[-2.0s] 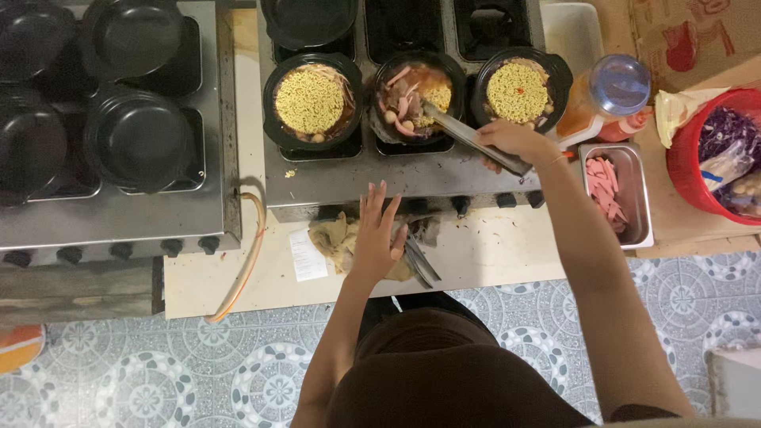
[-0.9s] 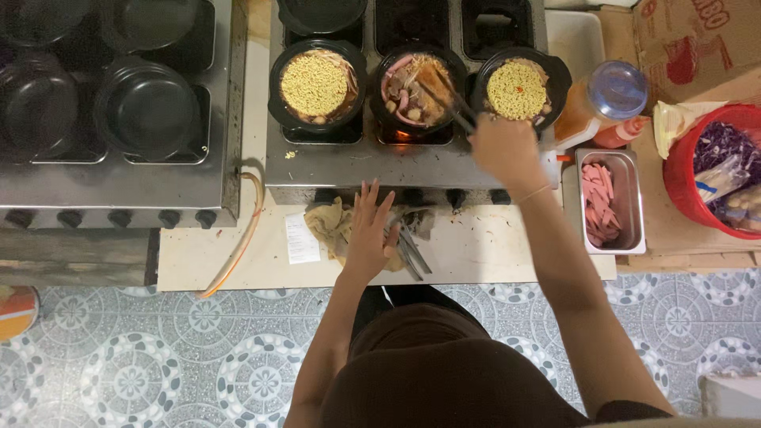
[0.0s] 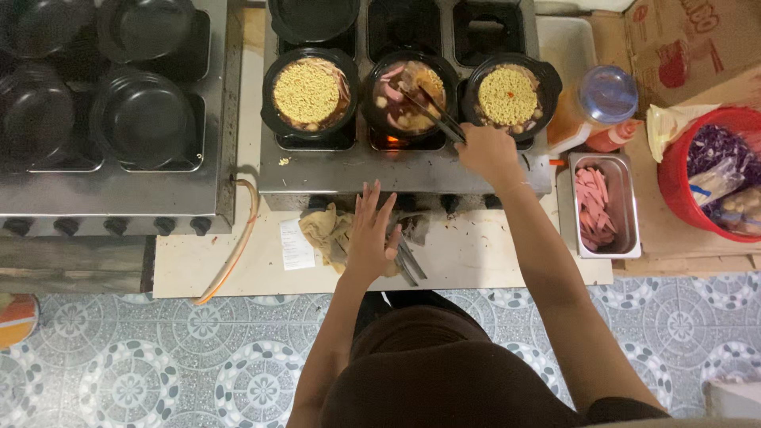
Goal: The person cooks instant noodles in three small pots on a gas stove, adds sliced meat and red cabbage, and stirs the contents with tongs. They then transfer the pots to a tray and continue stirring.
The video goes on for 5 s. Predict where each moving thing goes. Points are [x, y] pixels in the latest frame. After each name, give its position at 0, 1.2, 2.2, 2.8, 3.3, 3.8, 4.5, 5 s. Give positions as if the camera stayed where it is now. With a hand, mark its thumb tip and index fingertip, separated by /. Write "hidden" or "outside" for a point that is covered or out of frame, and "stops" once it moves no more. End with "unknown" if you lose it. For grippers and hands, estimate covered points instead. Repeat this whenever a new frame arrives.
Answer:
metal tongs: [439, 118] [440, 162] [542, 161] [597, 169] hidden hidden hidden hidden
left hand: [398, 225]/[394, 195] [395, 223]/[395, 194] [369, 251]/[374, 222] [526, 337]/[551, 320] outside outside outside outside
right hand: [458, 147]/[462, 127] [448, 198]/[460, 178] [487, 181]/[526, 176] [536, 346]/[539, 338] outside outside outside outside

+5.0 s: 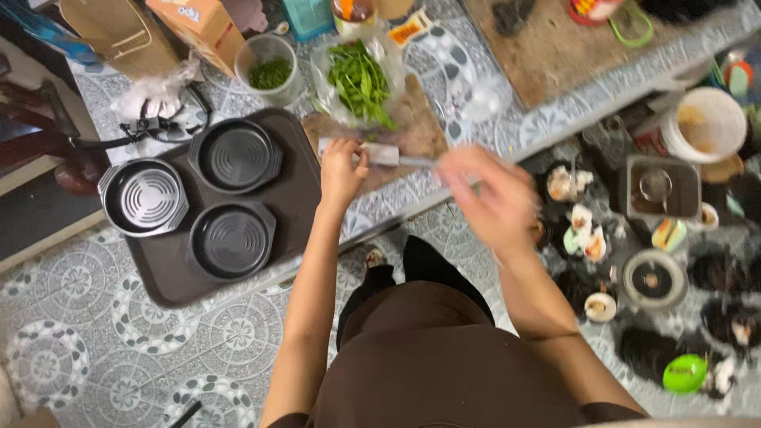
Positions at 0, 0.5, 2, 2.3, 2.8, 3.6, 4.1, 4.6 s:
clear plastic bag of green leaves: [358, 80] [353, 85] [349, 93] [350, 93] [352, 89] [353, 69] stops
left hand: [365, 152]/[360, 152] [360, 98]/[356, 91] [361, 104]/[355, 105] [362, 105]/[354, 107] [359, 104]/[353, 105] [368, 100]/[367, 104] [366, 77]/[366, 82] [390, 59]/[388, 62]
right hand: [454, 178]/[451, 173] [713, 92]/[696, 123] outside outside outside [356, 62]/[345, 67] [375, 51]/[370, 62] [396, 64]/[390, 67]

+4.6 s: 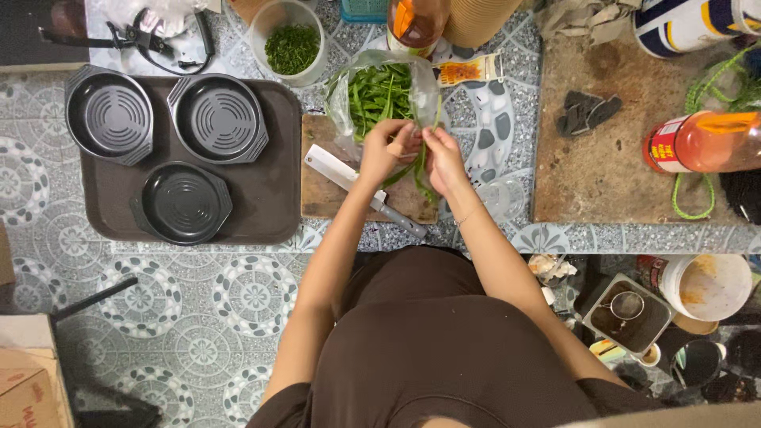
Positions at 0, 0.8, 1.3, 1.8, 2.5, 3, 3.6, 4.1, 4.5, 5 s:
bunch of long green leaves: hidden hidden hidden [416, 153] [386, 178] [352, 180] [366, 158] [366, 171] [342, 174] [341, 182]
thin green herb stem: [436, 117] [422, 131] [500, 108] [443, 110] [445, 162] [492, 130] stops
left hand: [415, 123]/[413, 121] [398, 145]/[401, 144] [385, 122]/[390, 123] [433, 148]/[432, 141] [400, 136]/[401, 134] [336, 119]/[343, 138] [382, 124]/[378, 122] [391, 159]/[392, 157] [346, 132]/[356, 147] [341, 136]/[346, 154]
right hand: [423, 124]/[415, 123] [409, 131]/[410, 131] [481, 114]/[483, 111] [442, 125]/[427, 121] [428, 159]/[422, 156] [379, 152]/[374, 139] [381, 173]/[377, 157] [396, 153]/[398, 152] [423, 171]/[430, 156] [394, 146]/[399, 144]

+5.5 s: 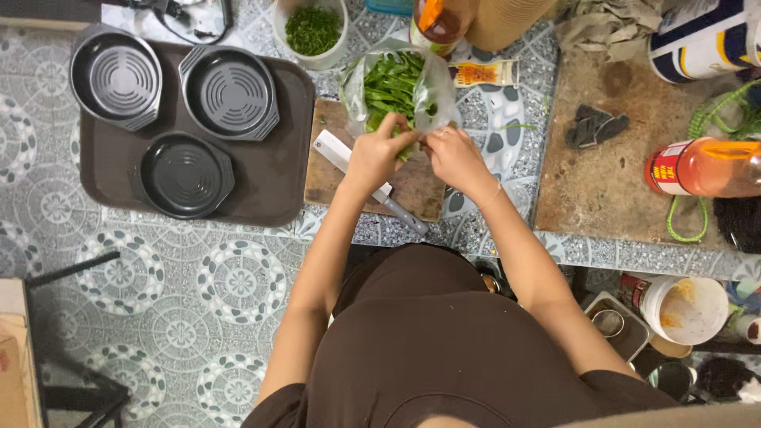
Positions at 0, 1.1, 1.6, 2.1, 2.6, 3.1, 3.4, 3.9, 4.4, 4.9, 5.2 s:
bunch of long green leaves: [398, 149] [359, 153] [354, 147] [399, 138] [384, 139] [361, 133] [350, 142] [357, 147] [405, 147] [375, 131] [399, 173]
narrow green leaf piece: hidden hidden hidden [435, 132] [443, 134] [488, 134] [510, 142] stops
left hand: [401, 155]/[415, 134] [361, 116]/[368, 126] [375, 129]/[361, 147] [412, 142]/[415, 123] [407, 140]/[407, 133] [378, 130]/[379, 113] [365, 126]/[366, 126] [367, 142]/[367, 134] [409, 155]/[418, 139] [386, 129]/[386, 119] [414, 169]/[413, 151]
right hand: [430, 149]/[428, 145] [391, 146]/[380, 135] [402, 126]/[407, 126] [453, 140]/[449, 140] [477, 136]/[468, 129] [480, 135]/[481, 127] [407, 147]/[402, 138] [401, 131]/[398, 126] [445, 149]/[442, 143] [428, 172]/[422, 165] [457, 159]/[446, 154]

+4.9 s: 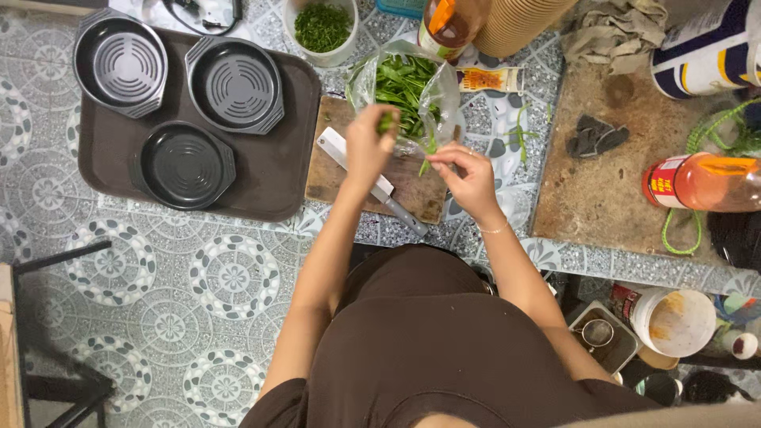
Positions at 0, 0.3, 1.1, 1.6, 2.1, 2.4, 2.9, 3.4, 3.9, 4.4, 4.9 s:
bunch of long green leaves: [385, 124] [409, 165] [355, 163] [345, 164] [408, 145] [398, 151] [356, 139] [351, 158] [398, 140] [337, 165] [393, 149]
left hand: [396, 122]/[396, 112] [424, 162]/[424, 143] [337, 122]/[342, 120] [355, 135]/[362, 132] [408, 156]/[417, 138] [403, 157]/[406, 143] [364, 132]/[370, 123] [356, 123]/[356, 130] [406, 146]/[405, 124] [332, 125]/[335, 150] [396, 159]/[403, 136]
right hand: [436, 167]/[431, 160] [465, 155]/[455, 150] [405, 153]/[397, 144] [404, 112]/[405, 108] [437, 148]/[431, 149] [423, 147]/[421, 150] [430, 173]/[429, 169] [406, 119]/[413, 118] [407, 129]/[406, 133] [396, 112]/[394, 108] [424, 138]/[423, 134]

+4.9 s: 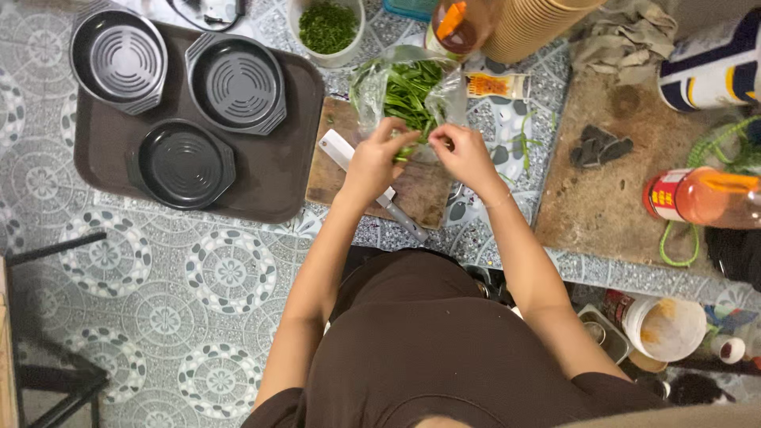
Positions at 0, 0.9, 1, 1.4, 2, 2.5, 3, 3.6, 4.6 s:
bunch of long green leaves: [402, 151] [363, 154] [364, 154] [360, 134] [410, 143] [362, 156] [369, 133] [395, 147] [373, 137]
left hand: [404, 161]/[412, 138] [367, 118]/[367, 130] [368, 116]/[367, 131] [376, 125]/[363, 127] [408, 150]/[412, 132] [354, 107]/[359, 118] [386, 128]/[381, 119] [411, 141]/[409, 138] [390, 127]/[378, 130]
right hand: [432, 140]/[431, 136] [434, 150]/[433, 141] [410, 122]/[407, 115] [407, 92]/[413, 93] [433, 150]/[435, 149] [416, 140]/[412, 134] [417, 116]/[423, 116] [431, 171]/[435, 171] [408, 118]/[408, 118]

